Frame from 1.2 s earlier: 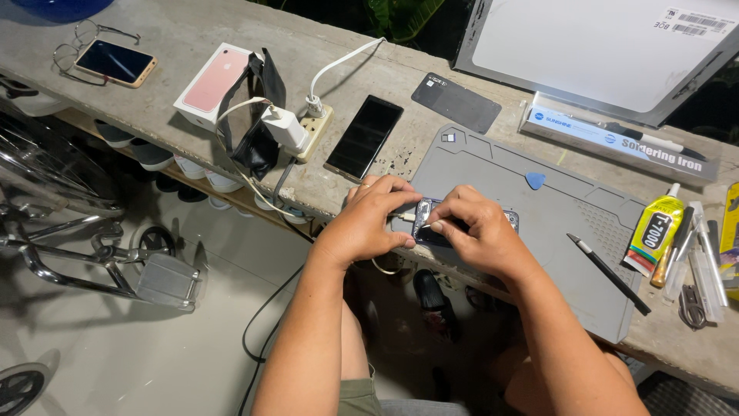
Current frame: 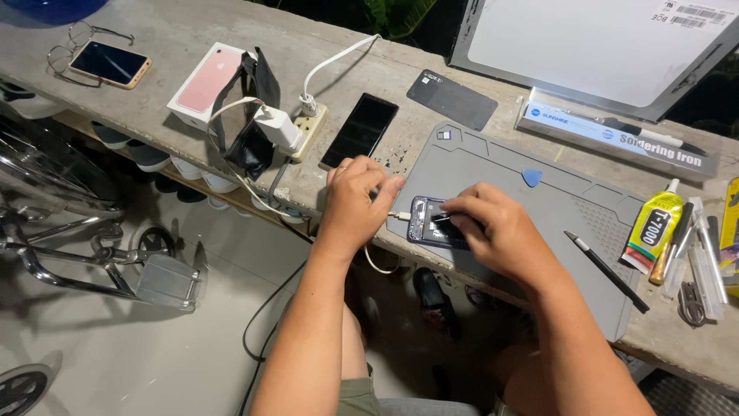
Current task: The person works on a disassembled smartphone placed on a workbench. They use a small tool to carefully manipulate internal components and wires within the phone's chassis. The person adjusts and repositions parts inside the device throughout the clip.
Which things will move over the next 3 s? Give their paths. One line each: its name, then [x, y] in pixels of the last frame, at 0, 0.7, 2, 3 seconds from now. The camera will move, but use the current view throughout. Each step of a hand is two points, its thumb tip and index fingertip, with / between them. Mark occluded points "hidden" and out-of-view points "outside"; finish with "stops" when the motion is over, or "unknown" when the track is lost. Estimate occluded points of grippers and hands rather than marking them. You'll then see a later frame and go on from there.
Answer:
disassembled smartphone: [453, 224] [457, 225] [451, 212] [496, 234]
white charging cable: [372, 259] [372, 259] [340, 213] [380, 228]
small thin metal tool: [443, 217] [483, 229] [476, 233] hidden
left hand: [400, 180]/[382, 200] [414, 249]/[422, 197] [349, 243]/[351, 244] [488, 155]/[490, 149]
right hand: [456, 217]/[446, 208] [467, 255]/[465, 204] [460, 251]/[463, 195] [477, 261]/[516, 235]

